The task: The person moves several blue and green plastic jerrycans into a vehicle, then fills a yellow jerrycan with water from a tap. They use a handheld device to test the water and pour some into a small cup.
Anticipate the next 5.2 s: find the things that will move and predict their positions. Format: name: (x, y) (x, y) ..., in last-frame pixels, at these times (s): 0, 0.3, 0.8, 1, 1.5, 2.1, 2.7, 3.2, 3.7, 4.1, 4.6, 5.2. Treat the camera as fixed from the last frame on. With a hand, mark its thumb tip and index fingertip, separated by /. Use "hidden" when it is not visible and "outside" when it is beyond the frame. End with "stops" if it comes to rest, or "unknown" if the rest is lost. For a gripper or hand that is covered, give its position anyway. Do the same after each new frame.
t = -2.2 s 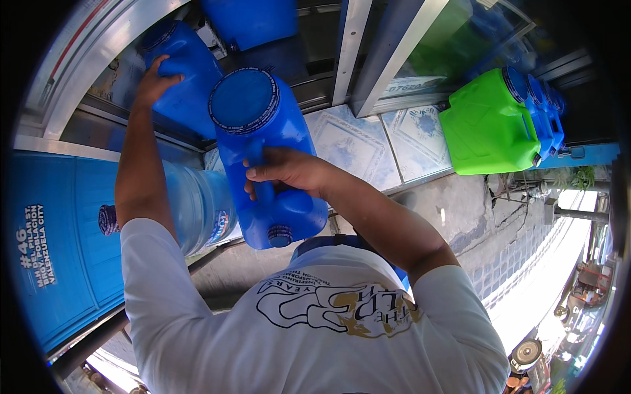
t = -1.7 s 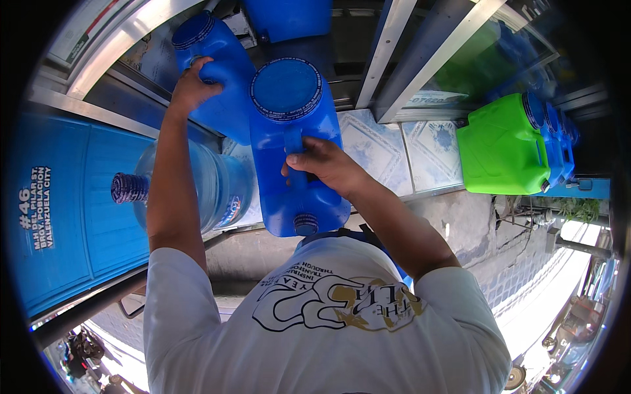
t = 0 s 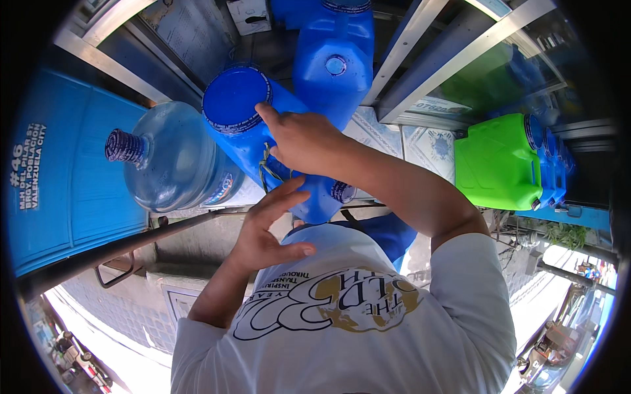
blue jerrycan with light blue lid: (333, 64) (333, 64) (333, 64) (333, 64) (333, 64) (333, 64) (347, 80) (397, 169) (428, 160) (430, 148) stops
blue jerrycan with cord on handle: (274, 148) (306, 158) (438, 155) (470, 152) (493, 141) stops
blue jerrycan with black writing: (288, 12) (288, 12) (288, 12) (288, 12) (288, 12) (288, 12) (288, 12) (288, 12) (288, 12) (288, 12) outside (322, 5)
left hand: (309, 251)/(300, 195) (285, 205)/(283, 192) (384, 200)/(374, 174) (416, 183)/(396, 162) (444, 162)/(427, 147) (285, 111)/(284, 118) (297, 123)/(301, 119) (365, 195)/(344, 174) (396, 186)/(372, 164) (366, 142)/(362, 134) outside outside
right hand: (272, 154)/(268, 111) (329, 179)/(314, 137) (455, 192)/(459, 161) (488, 179)/(498, 160) (508, 160)/(516, 149) (411, 87)/(420, 65) (353, 83)/(372, 57) (433, 192)/(445, 169) (465, 170)/(477, 163) (463, 168)/(473, 159) (461, 167)/(472, 157) (455, 165)/(468, 155)

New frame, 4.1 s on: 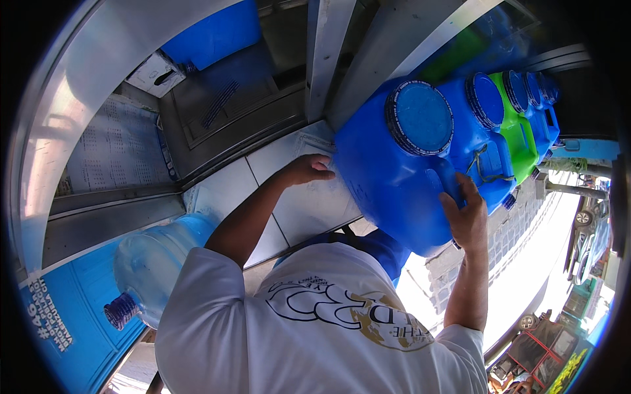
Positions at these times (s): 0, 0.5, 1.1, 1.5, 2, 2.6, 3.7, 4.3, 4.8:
blue jerrycan with light blue lid: (402, 163) (407, 161) (410, 159) (408, 158) (412, 159) (412, 158) (422, 203) (420, 245) (419, 249)
blue jerrycan with black writing: (212, 37) (211, 21) (190, 51) (183, 47) (206, 34) (224, 29) (263, 112) (323, 204) (328, 210)
left hand: (331, 175)/(324, 159) outside outside outside outside outside (299, 140)/(274, 90) (370, 272)/(368, 240) (373, 288)/(365, 255)
right hand: (444, 194)/(455, 175) (442, 197)/(453, 178) (434, 201)/(448, 179) (435, 198)/(448, 178) (440, 196)/(453, 176) (440, 194)/(452, 174) (438, 176)/(450, 158) (430, 161)/(443, 139) (435, 152)/(451, 128)

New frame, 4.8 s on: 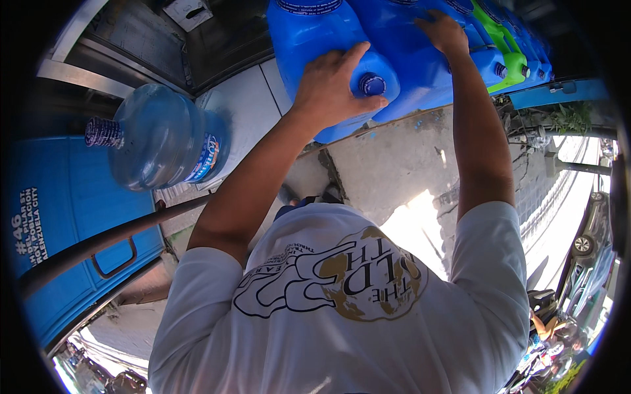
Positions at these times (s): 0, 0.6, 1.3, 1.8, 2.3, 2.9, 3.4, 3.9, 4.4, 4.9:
blue jerrycan with light blue lid: (414, 59) (337, 8) (337, 8) (337, 8) (337, 8) (337, 8) (337, 8) (337, 8) hidden hidden
aluminium-framed sliding window: outside outside outside outside outside (231, 7) (231, 7) (231, 7) hidden hidden
left hand: (377, 104)/(361, 50) (243, 228)/(234, 218) (248, 184)/(239, 168) (243, 226)/(233, 219) (251, 257)/(245, 259) (214, 103)/(205, 87) (244, 94)/(236, 76) (236, 264)/(233, 269) (266, 301)/(271, 304) (195, 296)/(196, 296)
right hand: (417, 18)/(429, 11) (404, 12)/(422, 1) (338, 34)/(346, 11) outside outside (411, 17)/(422, 4) (411, 4)/outside (167, 34)/(162, 23) (160, 57)/(159, 55) (170, 67)/(177, 57)

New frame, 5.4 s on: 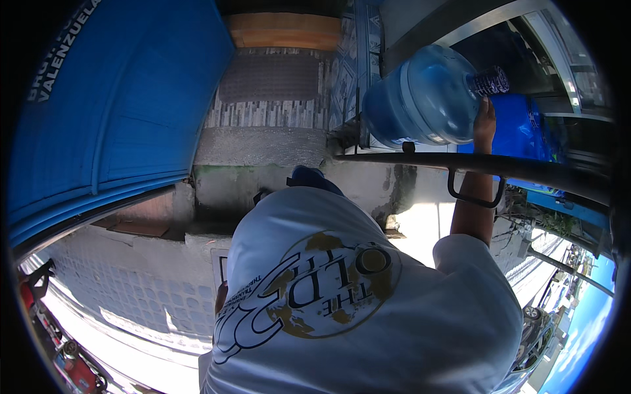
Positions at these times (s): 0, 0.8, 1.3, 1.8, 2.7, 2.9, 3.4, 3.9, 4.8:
blue metal gate with address: (113, 108) (113, 108) (113, 108) (113, 108) (88, 116) (89, 113) (88, 117) (101, 117) (141, 58)
left hand: (235, 278)/(232, 279) (251, 107)/(246, 101) (284, 63)/(280, 56) (230, 5)/(221, 4) outside outside outside outside outside
right hand: (482, 96)/(485, 93) (486, 116)/(490, 122) (491, 132)/(488, 130) (336, 213)/(341, 216) outside outside outside outside unknown

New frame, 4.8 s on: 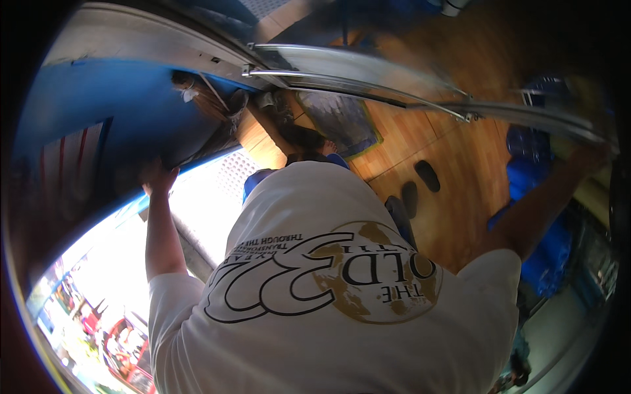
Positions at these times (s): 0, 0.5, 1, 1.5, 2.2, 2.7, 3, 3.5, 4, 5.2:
blue metal gate with address: (128, 192) (127, 266) (153, 290) (161, 300) (154, 302) (142, 245) hidden hidden hidden hidden
glass door with metal bar: hidden hidden hidden (390, 41) (386, 43) (390, 58) (435, 54) (520, 47) hidden (379, 204)
left hand: (175, 168)/(157, 158) (193, 210)/(177, 213) (220, 277)/(206, 282) (245, 293)/(237, 298) (247, 247)/(242, 254) (233, 177)/(231, 169) (279, 99)/(275, 81) (485, 100)/(496, 97) (484, 97)/(485, 92) (491, 255)/(487, 258)

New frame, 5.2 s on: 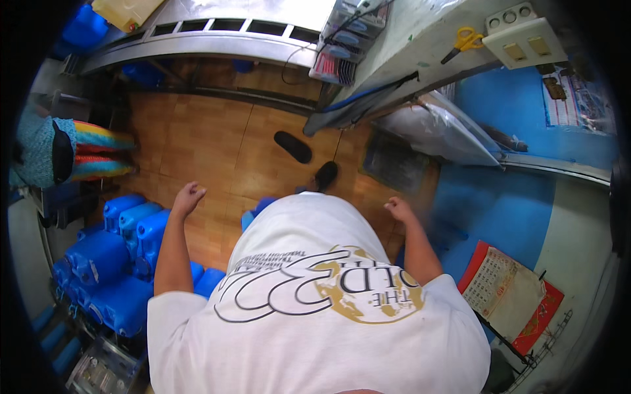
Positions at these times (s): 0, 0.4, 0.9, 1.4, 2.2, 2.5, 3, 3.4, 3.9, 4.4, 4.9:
yellow jerrycan: (126, 12) (126, 12) (126, 12) (126, 12) (126, 12) (126, 12) outside outside outside stops
left hand: (204, 192)/(196, 185) (251, 180)/(241, 170) (232, 154)/(227, 157) (175, 148)/(170, 153) (114, 56)/(116, 61) (96, 20)/(87, 24) unknown
right hand: (384, 206)/(389, 201) (416, 211)/(421, 206) (370, 162)/(375, 154) (297, 91)/(303, 84) (251, 34)/(256, 32) (226, 31)/(236, 28) (213, 11)/(225, 10) (212, 2)/(221, 1) outside outside outside

